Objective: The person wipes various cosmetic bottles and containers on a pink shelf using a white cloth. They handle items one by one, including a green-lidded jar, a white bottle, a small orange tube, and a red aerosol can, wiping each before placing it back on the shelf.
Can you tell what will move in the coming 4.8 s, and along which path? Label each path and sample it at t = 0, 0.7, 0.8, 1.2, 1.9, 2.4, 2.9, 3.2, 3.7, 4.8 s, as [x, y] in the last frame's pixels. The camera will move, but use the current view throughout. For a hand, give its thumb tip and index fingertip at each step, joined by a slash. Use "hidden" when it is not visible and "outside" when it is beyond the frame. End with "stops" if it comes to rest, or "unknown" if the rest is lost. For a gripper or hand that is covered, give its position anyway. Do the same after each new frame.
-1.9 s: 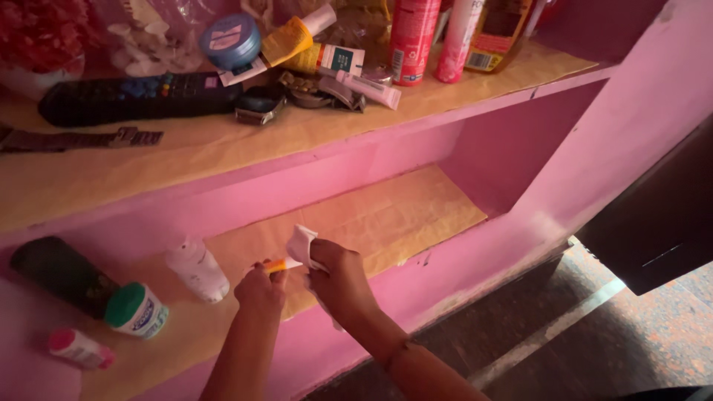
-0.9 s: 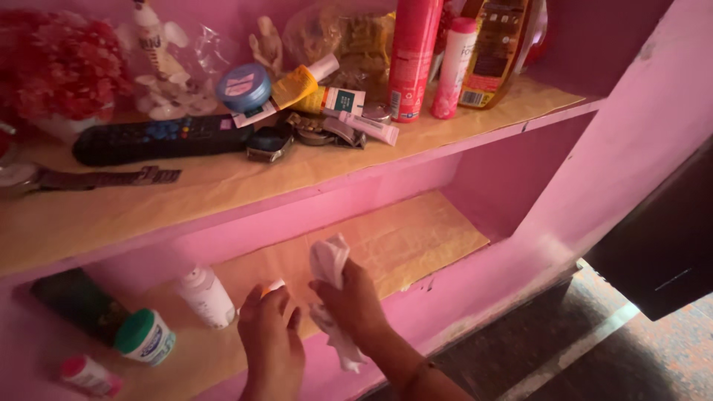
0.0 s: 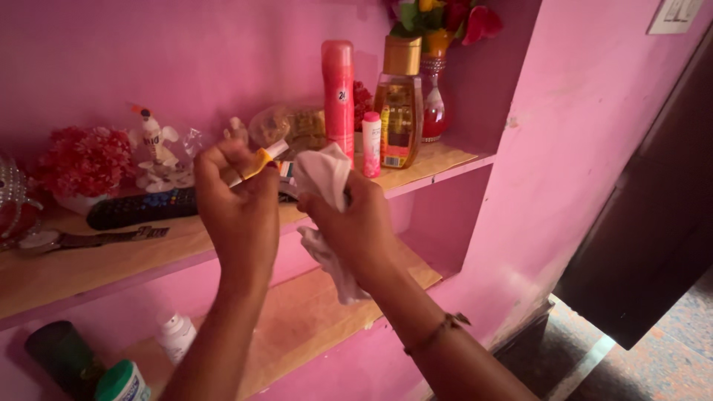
white cloth: [325, 200] [276, 190] [273, 192] [280, 197] [244, 229] [290, 306] [295, 324] [309, 338] [290, 343] [329, 381]
round blue cream jar: hidden hidden [231, 160] [216, 139] hidden hidden hidden [289, 321] hidden [303, 363]
left hand: [272, 166]/[244, 150] [242, 177]/[228, 150] [236, 170]/[229, 146] [221, 152]/[210, 121] [220, 205]/[238, 199] [267, 290]/[292, 277] [276, 305]/[309, 293] [269, 310]/[290, 295] [276, 331]/[301, 317] [290, 325]/[297, 306]
right hand: [303, 198]/[308, 177] [263, 192]/[266, 175] [261, 197]/[263, 179] [266, 197]/[270, 184] [265, 271]/[234, 236] [313, 344]/[288, 311] [338, 355]/[306, 335] [347, 365]/[308, 336] [335, 373]/[298, 351] [308, 338]/[296, 334]

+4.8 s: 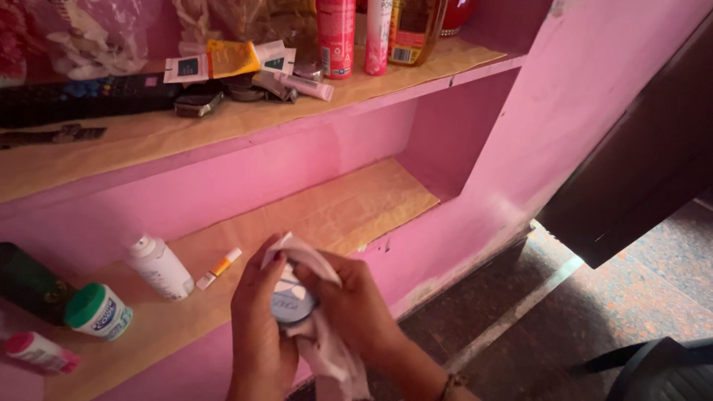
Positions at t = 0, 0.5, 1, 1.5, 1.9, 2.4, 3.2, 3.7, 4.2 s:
white cloth: [321, 317] [253, 300] [249, 294] [270, 300] [314, 319] [280, 337] [302, 337] [309, 337] [307, 365]
round blue cream jar: [290, 299] hidden hidden hidden [268, 305] [274, 303] [283, 299] [275, 317] [291, 306]
left hand: [272, 258]/[281, 236] [226, 263]/[269, 228] [214, 282]/[260, 252] [227, 277]/[255, 265] [239, 290]/[238, 260] [203, 301]/[273, 264] [253, 283]/[252, 256] [281, 302]/[286, 295] [270, 303]/[274, 299]
right hand: [295, 272]/[281, 267] [267, 322]/[247, 280] [263, 334]/[241, 299] [278, 334]/[273, 306] [325, 290]/[314, 263] [263, 336]/[252, 315] [294, 288]/[287, 268] [297, 290]/[296, 290] [306, 285]/[299, 292]

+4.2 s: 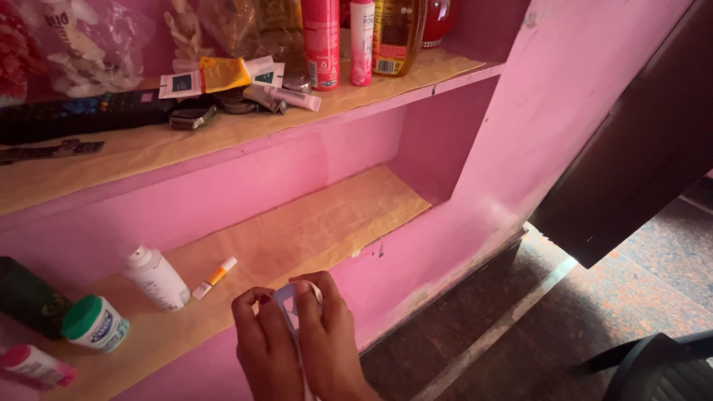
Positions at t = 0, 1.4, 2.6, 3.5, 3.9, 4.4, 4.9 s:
white cloth: [305, 362] [317, 338] [281, 260] [275, 264] [259, 221] [269, 227] [264, 238]
round blue cream jar: [289, 305] [302, 287] [247, 278] [240, 265] stops
flattened yellow and white tube: [219, 75] [219, 75] [219, 75] [219, 75] [219, 75] [222, 70] [206, 55]
left hand: [267, 304]/[271, 300] [288, 283]/[292, 278] [244, 271]/[235, 267] [217, 228]/[208, 214] [182, 52]/outside [223, 93]/[192, 52] [197, 67]/[173, 47]
right hand: [302, 284]/[295, 291] [315, 268]/[311, 280] [273, 242]/[275, 248] [277, 210]/[274, 210] [249, 116]/[248, 121] [248, 125]/[247, 129] [249, 138]/[247, 140]

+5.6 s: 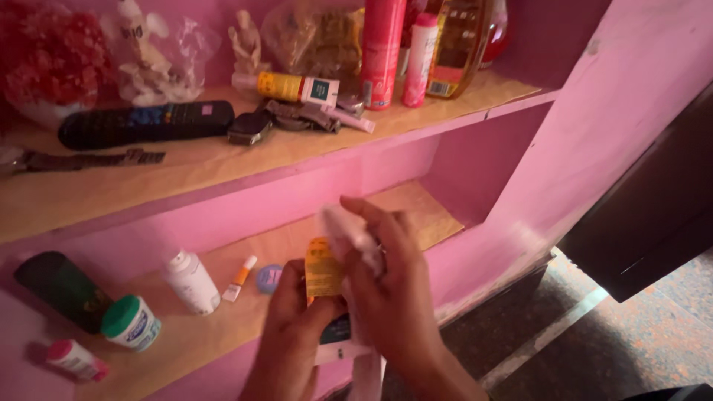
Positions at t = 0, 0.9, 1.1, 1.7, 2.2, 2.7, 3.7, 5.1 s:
white cloth: [354, 262] [326, 273] [352, 289] [339, 292] [371, 304] [345, 337] [410, 279] [320, 320]
flattened yellow and white tube: [324, 284] [331, 274] [326, 265] [325, 274] [326, 302] [310, 307] hidden hidden
left hand: [336, 298]/[331, 273] [305, 261]/[363, 246] [296, 261]/[326, 226] [300, 289]/[331, 262] [303, 288]/[335, 268] [323, 307]/[329, 286] [360, 334]/[352, 329] [258, 312]/[304, 284]
right hand: [350, 250]/[345, 210] [349, 319]/[329, 274] [345, 333]/[325, 292] [332, 345]/[322, 290] [381, 299]/[358, 280] [387, 323]/[368, 306] [347, 309]/[343, 307] [316, 344]/[311, 312]

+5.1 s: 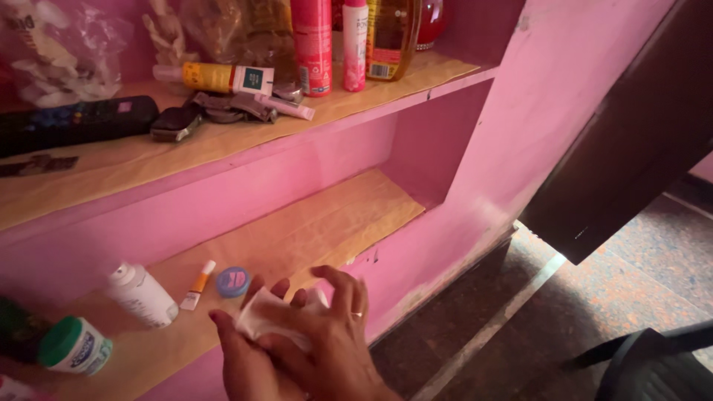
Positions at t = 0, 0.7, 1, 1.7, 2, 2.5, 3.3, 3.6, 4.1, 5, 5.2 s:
white cloth: [273, 317] [291, 315] [291, 311] [307, 294] [295, 269] [273, 265] [296, 207] [314, 152] [324, 148] [298, 158] [291, 163]
flattened yellow and white tube: hidden hidden hidden [290, 322] [265, 269] [265, 247] [270, 232] stops
left hand: [211, 317]/[261, 281] [257, 291]/[268, 271] [273, 326]/[269, 301] [280, 333]/[287, 330] [254, 281]/[262, 287] [267, 265]/[246, 251] [284, 206]/[279, 181] [269, 98]/[264, 83] [303, 76]/[280, 44] [217, 59]/outside [223, 72]/[156, 2]
right hand: [271, 342]/[262, 311] [274, 326]/[267, 312] [283, 317]/[277, 292] [300, 278]/[299, 271] [292, 254]/[288, 253] [274, 251]/[267, 243] [296, 188]/[291, 183] [326, 119]/[323, 102] [321, 125]/[319, 109] [296, 144]/[289, 123] [289, 147]/[282, 122]

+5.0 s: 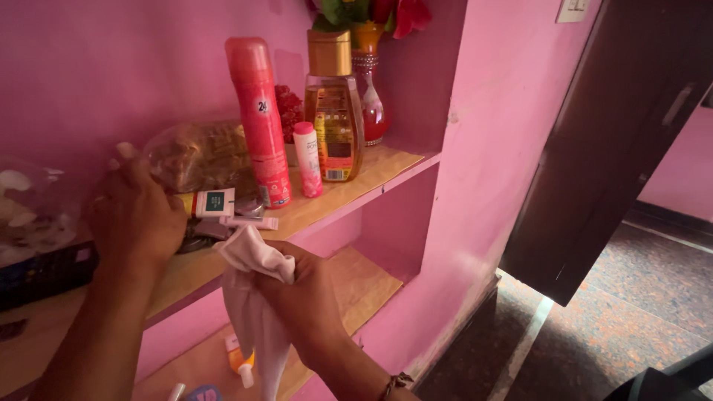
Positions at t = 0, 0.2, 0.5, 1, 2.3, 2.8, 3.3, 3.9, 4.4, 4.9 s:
white cloth: [256, 290] [249, 297] [245, 293] [245, 291] [236, 383] outside outside outside outside outside
plump yellow and white tube: [189, 204] [177, 207] [175, 206] [168, 207] hidden hidden [227, 380] [207, 391] outside hidden
left hand: [173, 194]/[128, 150] [180, 206]/[111, 157] [185, 220]/[157, 194] [175, 222]/[162, 194] [238, 386]/[265, 353] outside/[266, 383] outside/[244, 385] outside/[232, 379] outside/[221, 384] outside/[232, 395]
right hand: [252, 277]/[245, 256] [246, 283]/[238, 257] [245, 278]/[236, 257] [241, 275]/[231, 257] outside/[220, 363] outside/[221, 384] outside outside outside outside

